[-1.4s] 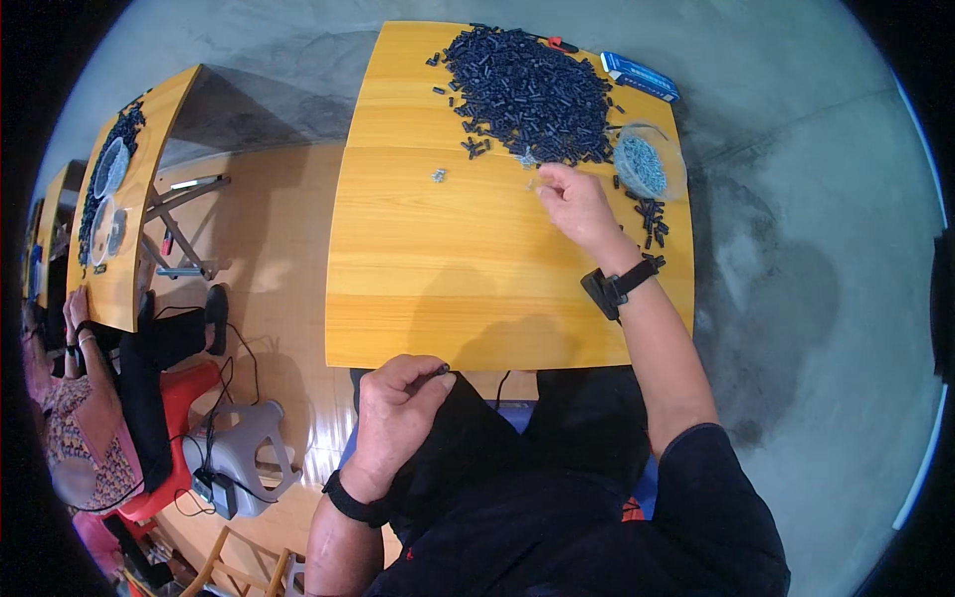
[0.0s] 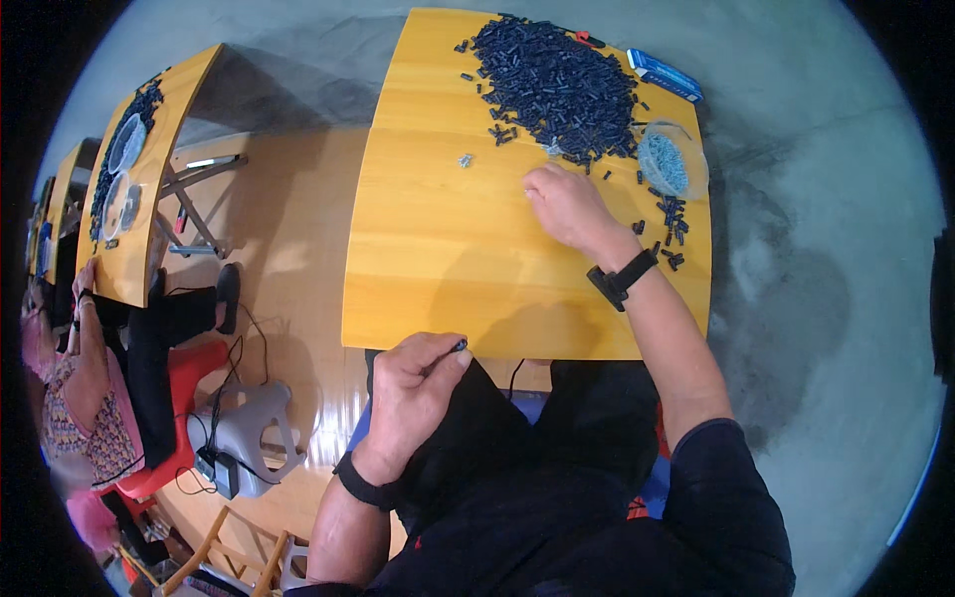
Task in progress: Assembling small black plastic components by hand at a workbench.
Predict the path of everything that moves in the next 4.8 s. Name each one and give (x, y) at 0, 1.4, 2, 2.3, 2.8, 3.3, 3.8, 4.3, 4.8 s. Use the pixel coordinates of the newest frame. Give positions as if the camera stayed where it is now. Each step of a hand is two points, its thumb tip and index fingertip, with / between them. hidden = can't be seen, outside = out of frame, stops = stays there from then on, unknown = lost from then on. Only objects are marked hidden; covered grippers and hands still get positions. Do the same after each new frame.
black plastic connector housing: (461, 345) (453, 332) (439, 322) (444, 323) (451, 330) (462, 340) (464, 342) stops
tiny silver metal insert: hidden hidden hidden (456, 342) (477, 335) (472, 331) (472, 336) stops
left hand: (463, 356)/(460, 341) (459, 338)/(469, 348) (441, 325)/(459, 342) (442, 328)/(464, 343) (458, 344)/(459, 328) (469, 352)/(465, 338) stops
right hand: (532, 191)/(534, 186) (475, 358)/(476, 346) (460, 346)/(456, 342) (462, 341)/(458, 338) (483, 338)/(474, 331) (481, 334)/(467, 326) (481, 337)/(467, 329) (487, 346)/(476, 336) (487, 339)/(481, 339)

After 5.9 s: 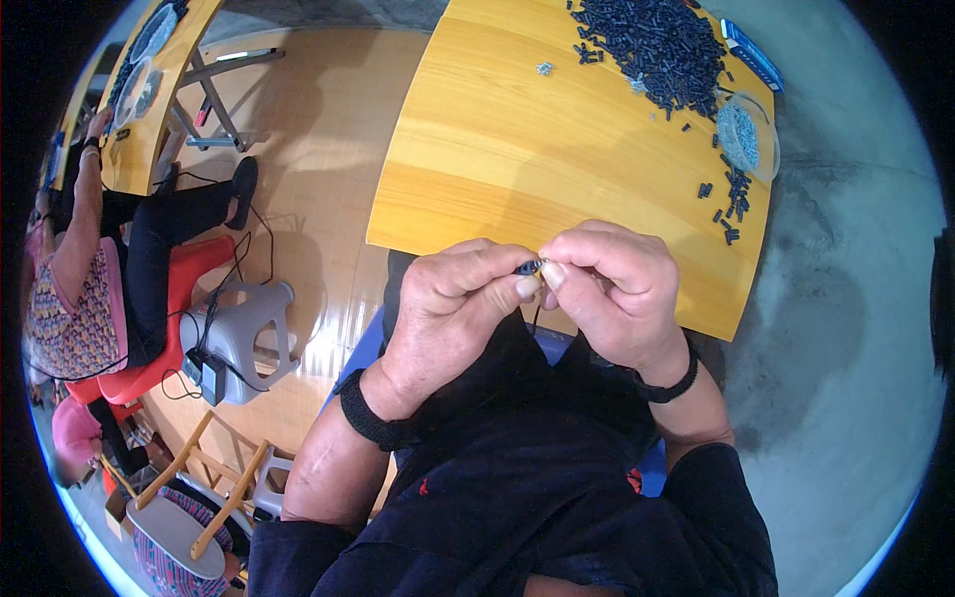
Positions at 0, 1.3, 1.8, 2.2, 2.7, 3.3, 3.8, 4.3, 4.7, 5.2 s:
black plastic connector housing: (527, 267) (510, 272) (504, 274) (505, 272) (507, 261) (522, 256) (532, 263) stops
small black plastic plug: (686, 127) (686, 127) (686, 127) (686, 127) (662, 148) (616, 187) (558, 257) (549, 259) stops
left hand: (532, 284)/(542, 267) (513, 283)/(524, 268) (507, 285)/(518, 265) (498, 280)/(509, 269) (502, 272)/(510, 258) (520, 274)/(526, 255) (525, 276)/(537, 261) stops
right hand: (556, 265)/(550, 267) (535, 287)/(537, 276) (525, 279)/(537, 281) (572, 228)/(576, 244) (684, 120)/(689, 126) (631, 181)/(625, 182) (575, 250)/(567, 250) (562, 255)/(558, 253) stops

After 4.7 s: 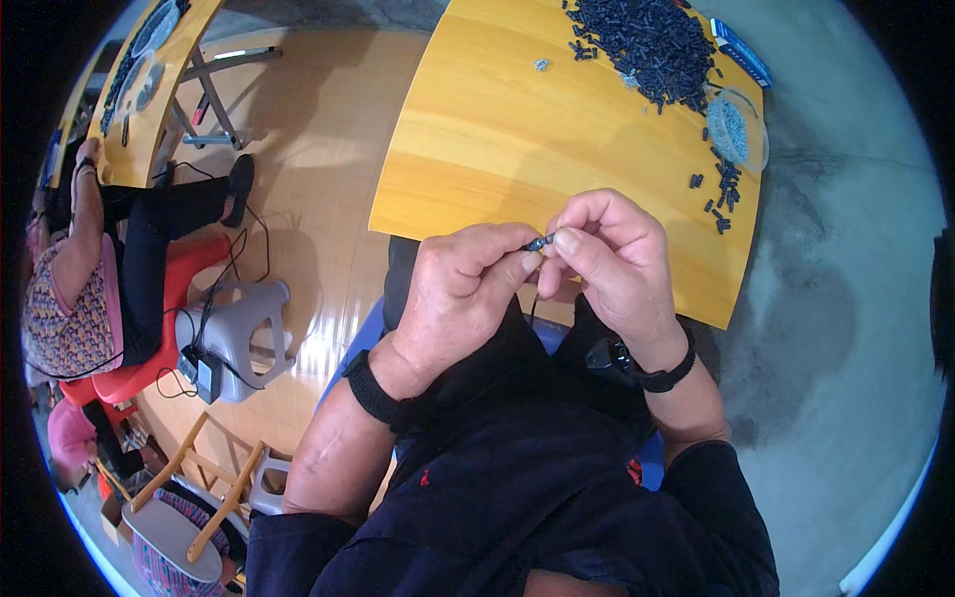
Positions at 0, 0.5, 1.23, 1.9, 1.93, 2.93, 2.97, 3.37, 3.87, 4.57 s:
right hand: (563, 233)/(561, 230) (559, 232)/(558, 234) (560, 230)/(560, 233) (545, 239)/(548, 237) (544, 239)/(546, 237) (557, 234)/(548, 239) (557, 233)/(548, 239) (564, 227)/(551, 233) (556, 230)/(553, 245) (556, 235)/(530, 264)

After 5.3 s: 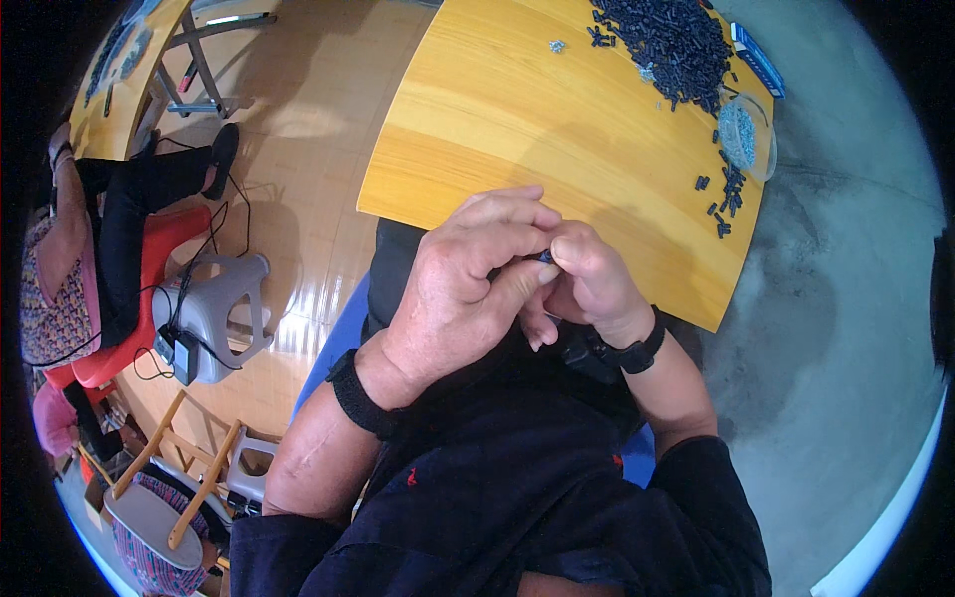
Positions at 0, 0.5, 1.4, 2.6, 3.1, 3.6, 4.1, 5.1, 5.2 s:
black plastic connector housing: (543, 257) (543, 251) (541, 254) (518, 249) (531, 247) (607, 199) (690, 172) hidden hidden
left hand: (541, 268)/(549, 244) (540, 266)/(554, 238) (542, 269)/(548, 245) (530, 260)/(536, 245) (540, 259)/(539, 252) (499, 260)/(490, 209) (493, 263)/(486, 232) (498, 269)/(492, 239) (498, 268)/(493, 239)
right hand: (553, 238)/(527, 286) (559, 232)/(519, 276) (564, 236)/(502, 265) (529, 233)/(510, 294) (562, 210)/(508, 283) (605, 206)/(614, 210) (691, 177)/(699, 176) (706, 163)/(708, 160) (707, 164)/(709, 160)

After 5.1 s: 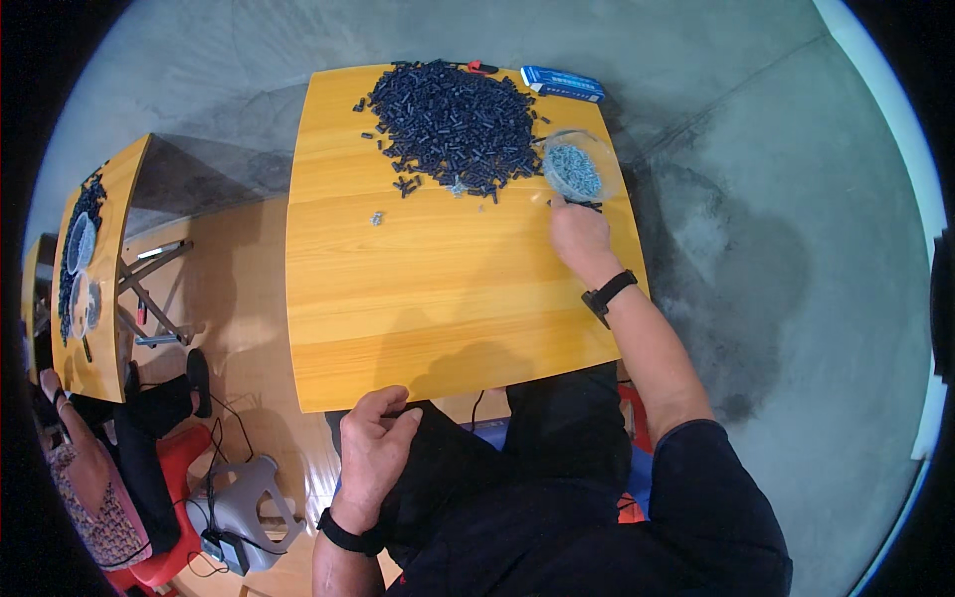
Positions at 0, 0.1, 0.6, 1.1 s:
right hand: (561, 215)/(563, 210) (563, 215)/(564, 209) (574, 219)/(574, 218) (510, 208)/(514, 207)

